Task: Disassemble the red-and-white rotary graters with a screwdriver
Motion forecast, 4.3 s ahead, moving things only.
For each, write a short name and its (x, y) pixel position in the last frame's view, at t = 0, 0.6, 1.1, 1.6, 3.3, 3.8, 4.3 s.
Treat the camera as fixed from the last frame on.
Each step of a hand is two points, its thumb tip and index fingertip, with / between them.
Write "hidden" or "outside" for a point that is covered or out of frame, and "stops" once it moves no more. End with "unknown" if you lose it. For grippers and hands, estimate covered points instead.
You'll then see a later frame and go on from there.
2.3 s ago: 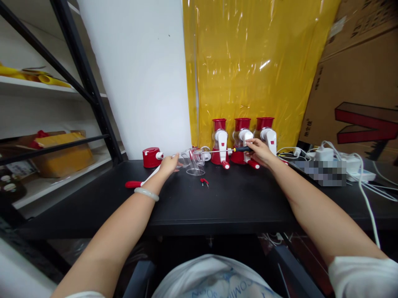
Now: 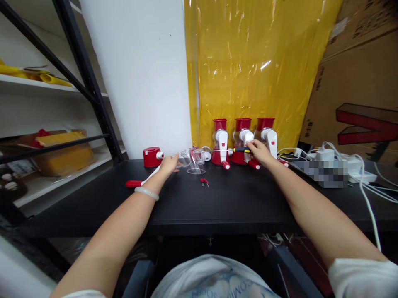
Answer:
right hand: (245, 142)/(247, 147) (248, 143)/(250, 141) (246, 142)/(248, 145) (250, 138)/(248, 145) (249, 143)/(251, 139) (248, 139)/(251, 143) unknown

